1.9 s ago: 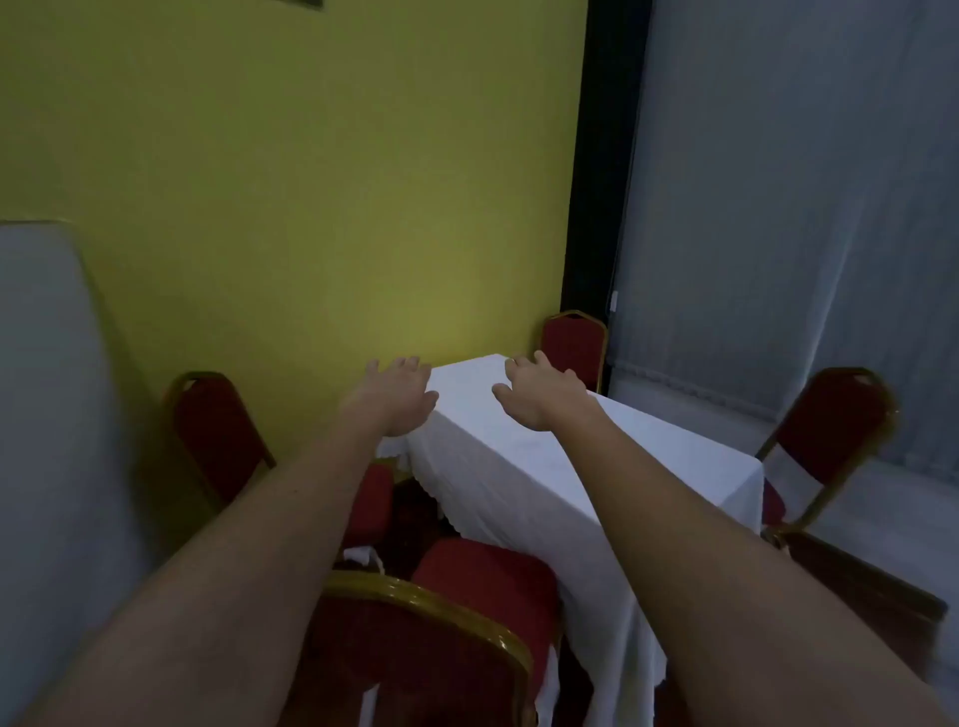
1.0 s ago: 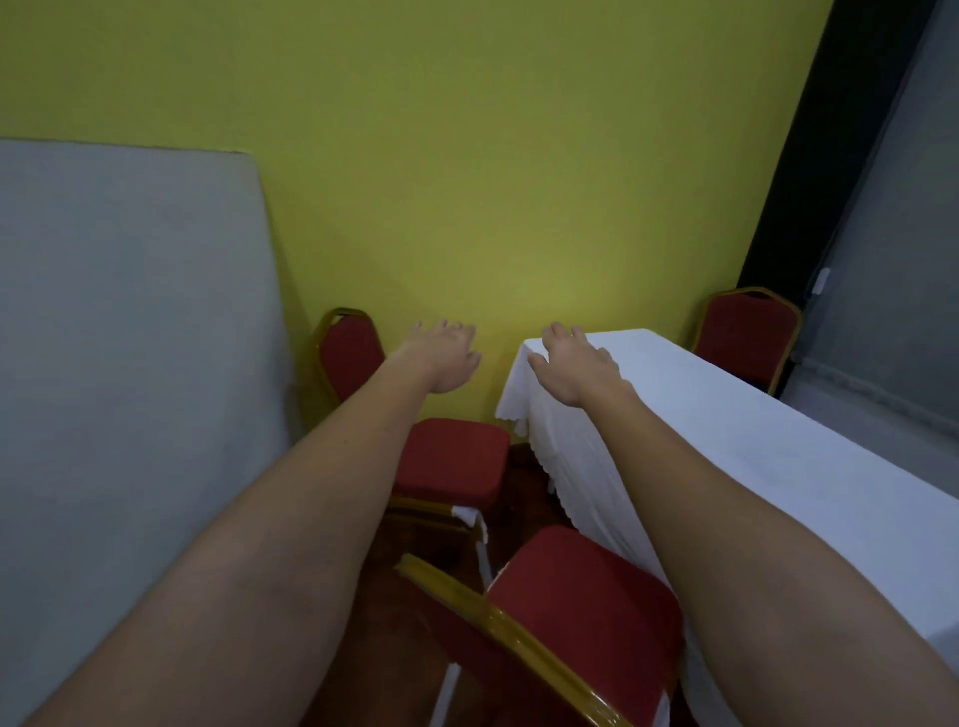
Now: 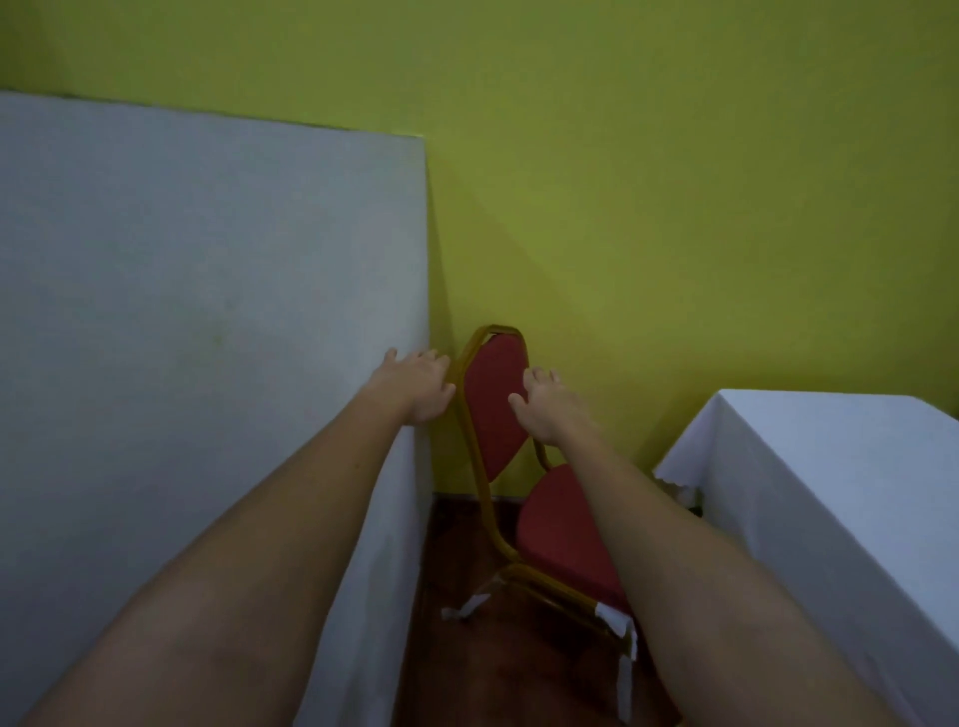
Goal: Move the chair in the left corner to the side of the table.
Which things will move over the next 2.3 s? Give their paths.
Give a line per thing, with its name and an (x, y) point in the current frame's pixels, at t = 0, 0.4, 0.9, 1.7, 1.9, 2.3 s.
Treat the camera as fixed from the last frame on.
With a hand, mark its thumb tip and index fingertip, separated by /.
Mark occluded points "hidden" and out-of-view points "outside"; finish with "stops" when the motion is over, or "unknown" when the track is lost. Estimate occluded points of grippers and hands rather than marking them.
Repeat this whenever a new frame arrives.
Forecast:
red chair with gold frame: (532, 495) (532, 495) (532, 495) (543, 481) (551, 481) (591, 497)
left hand: (450, 382)/(438, 363) (412, 374)/(403, 361) (445, 343)/(438, 337) (492, 342)/(488, 335) (498, 344)/(500, 335) (534, 354)/(530, 343)
right hand: (513, 394)/(528, 368) (468, 376)/(482, 356) (469, 380)/(481, 362) (444, 393)/(484, 369) (455, 396)/(493, 369) (498, 406)/(530, 376)

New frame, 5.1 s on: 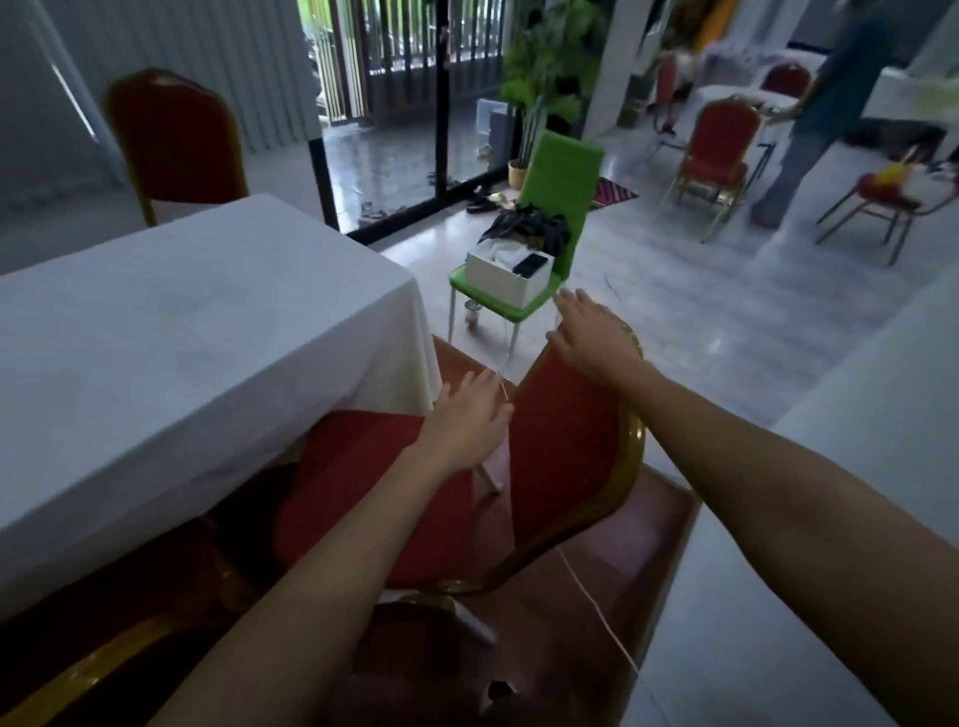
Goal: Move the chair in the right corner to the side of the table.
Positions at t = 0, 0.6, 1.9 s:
red chair with gold frame: (457, 502) (494, 466) (350, 488)
left hand: (509, 400)/(496, 367) (647, 426)/(600, 365) (356, 514)/(374, 456)
right hand: (551, 330)/(558, 291) (611, 333)/(597, 315) (397, 402)/(388, 419)

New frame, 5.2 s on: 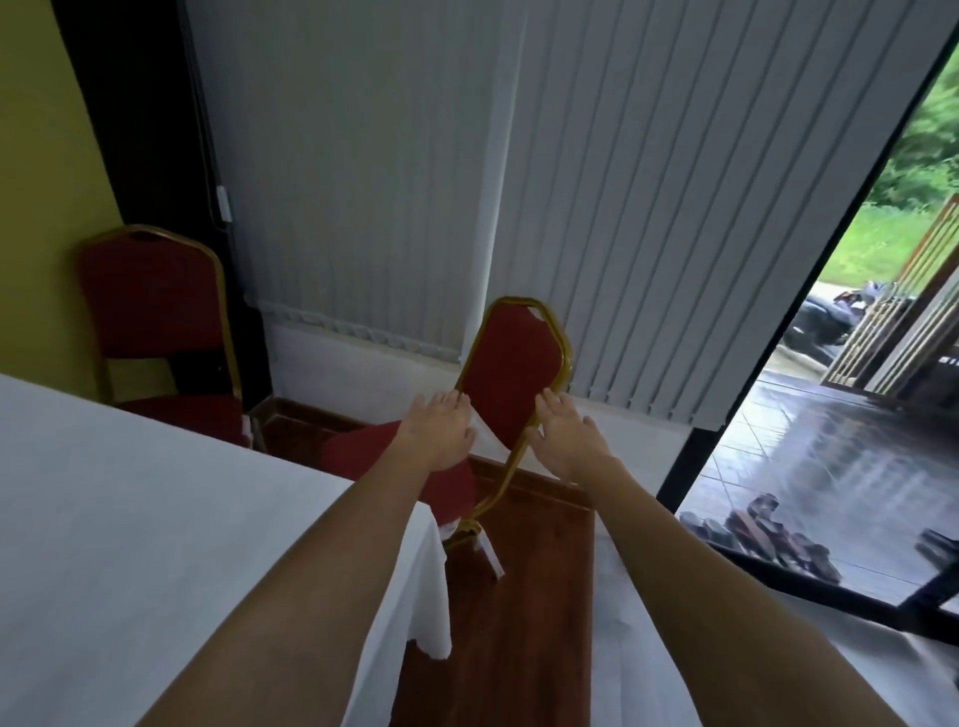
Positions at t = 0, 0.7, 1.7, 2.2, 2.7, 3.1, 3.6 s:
red chair with gold frame: (472, 427) (472, 427) (473, 406) (479, 402) (459, 407) (419, 412) (382, 408)
left hand: (471, 424)/(462, 397) (519, 358)/(509, 341) (568, 342)/(541, 336) (588, 342)/(536, 334) (552, 349)/(516, 334) (507, 342)/(473, 333) (460, 329)/(421, 323)
right hand: (530, 424)/(540, 392) (562, 344)/(567, 324) (539, 314)/(534, 296) (532, 316)/(529, 313) (505, 312)/(505, 308) (457, 309)/(459, 307) (411, 296)/(404, 299)

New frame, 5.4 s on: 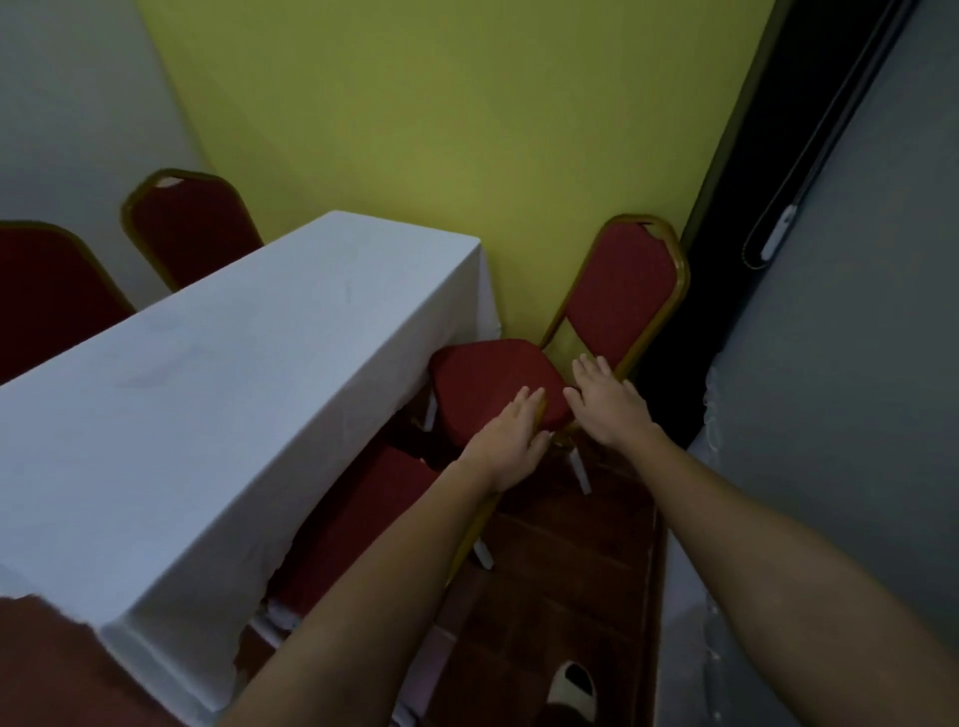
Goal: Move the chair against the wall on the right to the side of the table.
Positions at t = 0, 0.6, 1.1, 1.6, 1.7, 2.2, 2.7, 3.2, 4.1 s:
red chair with gold frame: (562, 345) (562, 345) (562, 345) (571, 336) (572, 336) (569, 344) (545, 349) (513, 363) (495, 360)
left hand: (548, 430)/(539, 383) (637, 321)/(635, 282) (650, 289)/(642, 264) (686, 282)/(661, 261) (693, 280)/(660, 260) (695, 280)/(649, 258) (664, 298)/(628, 278) (609, 332)/(592, 304) (594, 291)/(574, 273)
right hand: (566, 385)/(578, 358) (678, 276)/(689, 256) (676, 242)/(681, 230) (665, 219)/(672, 213) (658, 222)/(666, 215) (636, 226)/(643, 213) (611, 247)/(620, 231) (595, 263)/(611, 262) (589, 242)/(579, 267)

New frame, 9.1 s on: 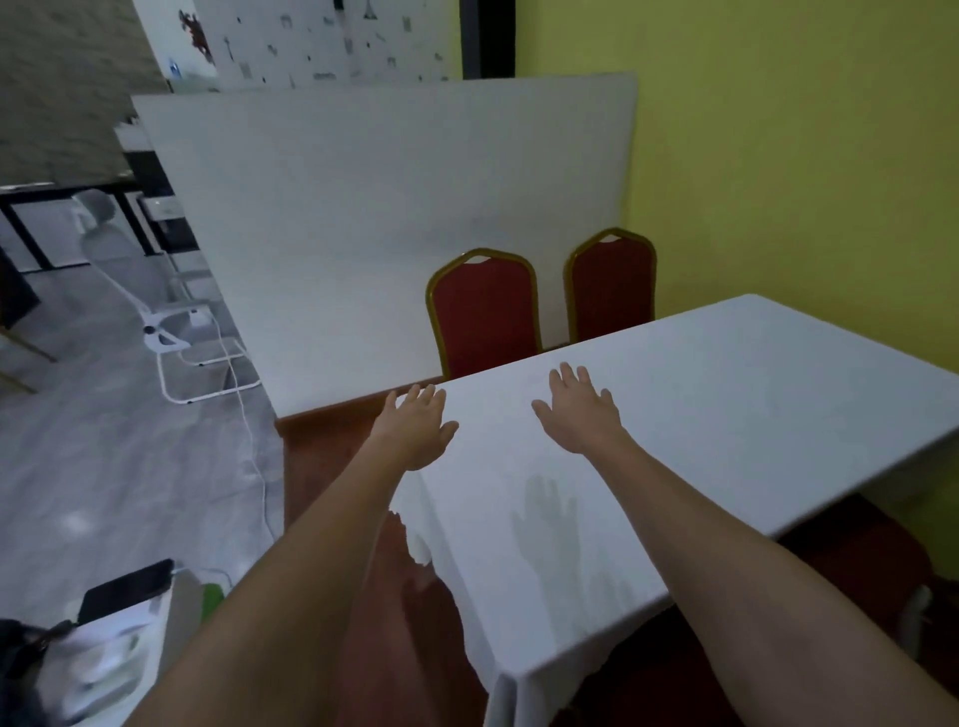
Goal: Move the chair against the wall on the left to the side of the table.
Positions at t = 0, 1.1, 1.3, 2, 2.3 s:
left hand: (454, 419)/(439, 386) (412, 301)/(413, 287) (422, 285)/(423, 271) (421, 242)/(432, 234) (441, 232)/(452, 223)
right hand: (539, 399)/(556, 369) (458, 298)/(478, 285) (462, 287)/(482, 276) (451, 252)/(473, 244) (474, 245)/(495, 239)

